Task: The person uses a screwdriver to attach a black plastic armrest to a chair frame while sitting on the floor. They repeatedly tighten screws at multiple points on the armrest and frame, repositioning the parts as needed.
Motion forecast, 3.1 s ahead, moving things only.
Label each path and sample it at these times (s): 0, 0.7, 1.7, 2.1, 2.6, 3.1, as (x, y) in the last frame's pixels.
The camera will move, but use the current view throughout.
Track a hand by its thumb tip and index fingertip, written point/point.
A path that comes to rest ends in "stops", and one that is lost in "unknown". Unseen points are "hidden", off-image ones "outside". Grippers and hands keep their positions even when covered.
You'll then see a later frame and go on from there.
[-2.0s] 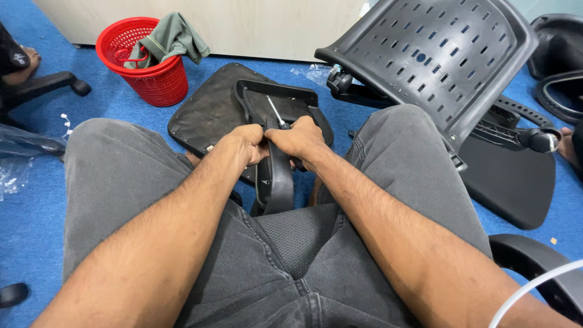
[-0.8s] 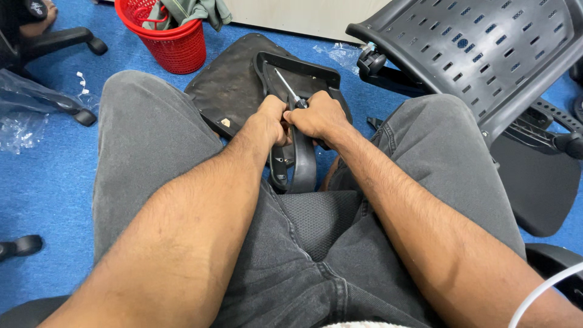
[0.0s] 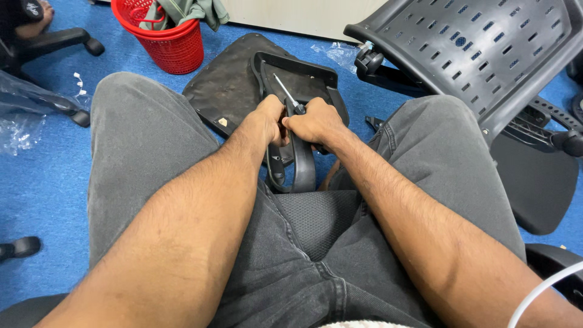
black-handled screwdriver: (299, 108) (298, 117) (303, 109) (307, 102) (290, 120) (288, 145)
black plastic loop armrest: (293, 153) (292, 153) (270, 140) (242, 127) (225, 124) (203, 109)
left hand: (285, 105)/(286, 110) (283, 107)/(291, 115) (258, 86)/(252, 120) (244, 101)/(227, 129) (222, 131)/(230, 140) (208, 139)/(213, 152)
right hand: (287, 122)/(307, 129) (287, 135)/(305, 139) (293, 117)/(300, 125) (296, 107)/(299, 118) (281, 125)/(283, 133) (279, 146)/(278, 152)

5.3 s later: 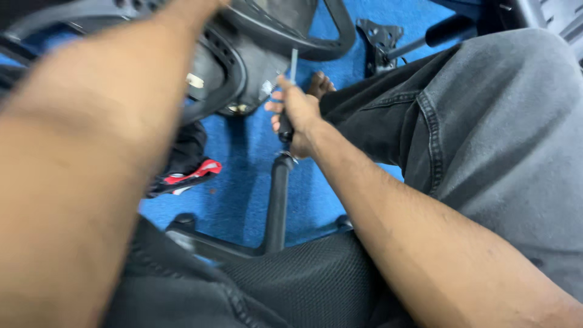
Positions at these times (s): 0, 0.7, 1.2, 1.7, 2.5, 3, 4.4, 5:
black-handled screwdriver: (289, 100) (294, 81) (242, 140) (249, 168) (302, 158) (276, 173) (216, 150) outside
left hand: (230, 1)/outside outside unknown
right hand: (280, 76)/(275, 96) (290, 73)/(285, 107) (238, 122)/(268, 129) (161, 124)/(219, 162) (244, 92)/(202, 72) (191, 86)/(221, 113) (143, 96)/(133, 116) outside

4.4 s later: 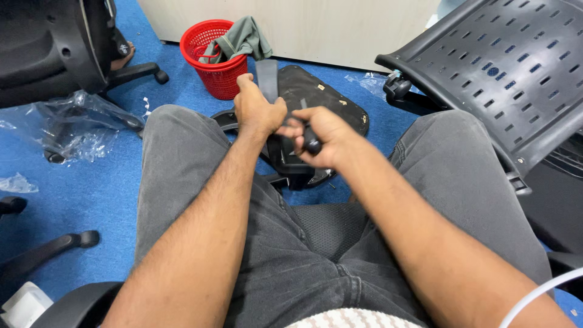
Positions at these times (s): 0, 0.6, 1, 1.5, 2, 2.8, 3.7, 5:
black-handled screwdriver: (310, 135) (461, 58) (459, 85) (449, 89) (395, 43) (336, 69) (342, 71) (331, 107)
black plastic loop armrest: (281, 123) (282, 139) (285, 141) (285, 148) (293, 139) (313, 114) (317, 115) (301, 129)
left hand: (280, 100)/(248, 76) (290, 113)/(271, 102) (290, 121)/(277, 117) (292, 128)/(279, 123) (301, 103)/(279, 96) (301, 67)/(294, 66) (317, 77)/(316, 72) (310, 103)/(295, 99)
right hand: (294, 113)/(288, 120) (441, 67)/(451, 74) (448, 95)/(456, 96) (445, 97)/(456, 99) (384, 56)/(395, 68) (316, 65)/(319, 79) (327, 62)/(320, 69) (311, 102)/(311, 105)

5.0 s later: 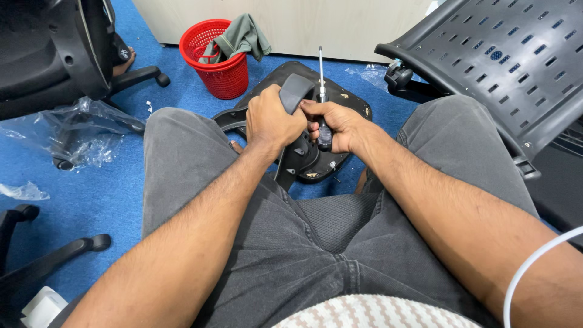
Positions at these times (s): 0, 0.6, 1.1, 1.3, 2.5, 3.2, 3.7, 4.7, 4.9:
black-handled screwdriver: (323, 108) (327, 106) (322, 112) (321, 110) (316, 82) (318, 84) (322, 85) (318, 86) (314, 92)
black plastic loop armrest: (293, 132) (296, 132) (292, 133) (291, 133) (270, 117) (270, 118) (270, 123) (262, 123) (261, 123)
left hand: (300, 106)/(285, 102) (301, 109)/(283, 104) (298, 110)/(285, 102) (291, 104)/(277, 98) (249, 72)/(245, 80) (254, 78)/(250, 82) (261, 82)/(254, 84) (255, 86)/(243, 89) (255, 85)/(243, 88)
right hand: (302, 104)/(303, 107) (305, 104)/(309, 106) (305, 104)/(310, 111) (305, 106)/(306, 111) (327, 86)/(325, 76) (330, 94)/(325, 78) (338, 98)/(338, 78) (336, 92)/(335, 88) (331, 100)/(332, 94)

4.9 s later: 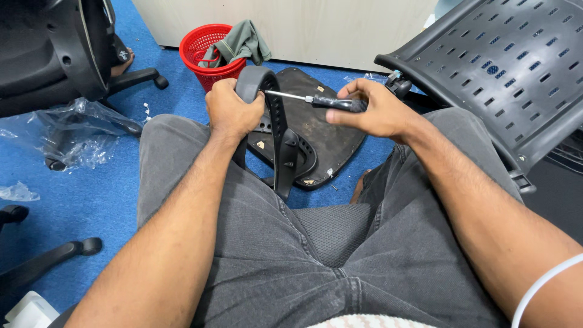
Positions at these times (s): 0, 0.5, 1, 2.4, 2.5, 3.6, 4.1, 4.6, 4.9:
black plastic loop armrest: (265, 129) (268, 131) (269, 132) (268, 134) (267, 136) (275, 136) stops
left hand: (261, 93)/(248, 95) (264, 92)/(252, 94) (264, 93)/(255, 98) (259, 98)/(253, 100) (262, 98)/(255, 102) (262, 98)/(257, 99) (264, 96)/(260, 96) stops
right hand: (335, 110)/(337, 104) (345, 114)/(347, 99) (346, 109)/(348, 97) (332, 108)/(340, 97) (331, 102)/(337, 101) (325, 107)/(326, 117) (327, 113)/(329, 122) (329, 115)/(329, 121) (328, 110)/(328, 114)

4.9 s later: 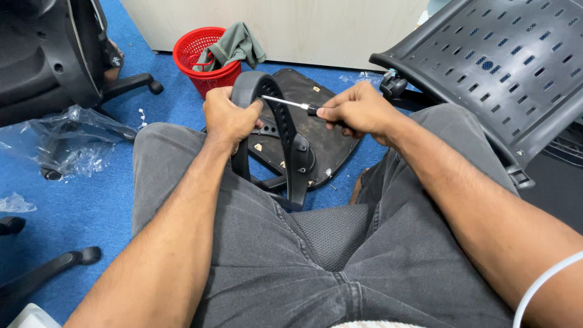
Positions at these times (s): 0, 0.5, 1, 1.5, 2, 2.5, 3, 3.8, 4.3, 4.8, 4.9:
black-handled screwdriver: (313, 109) (315, 117) (312, 109) (311, 118) (314, 115) (337, 82) (317, 126) (357, 91) (356, 93) (374, 71) (404, 64)
black plastic loop armrest: (270, 138) (271, 143) (272, 142) (274, 144) (269, 145) (269, 137) (290, 156) (309, 130) (305, 148) (307, 129) (304, 131)
left hand: (261, 102)/(257, 102) (259, 107)/(254, 109) (257, 105)/(253, 106) (259, 105)/(255, 107) (263, 107)/(258, 107) (273, 111)/(257, 103) (296, 134)/(287, 125) (284, 131)/(280, 118) (301, 133)/(293, 126) (299, 125)/(290, 122) (300, 125)/(288, 122)
right hand: (325, 112)/(324, 116) (322, 117)/(322, 133) (318, 120)/(324, 118) (316, 121)/(318, 131) (316, 117)/(321, 127) (332, 84)/(337, 101) (293, 96)/(309, 119) (337, 60)/(347, 84) (326, 77)/(336, 91) (355, 72)/(353, 85) (388, 80)/(389, 87)

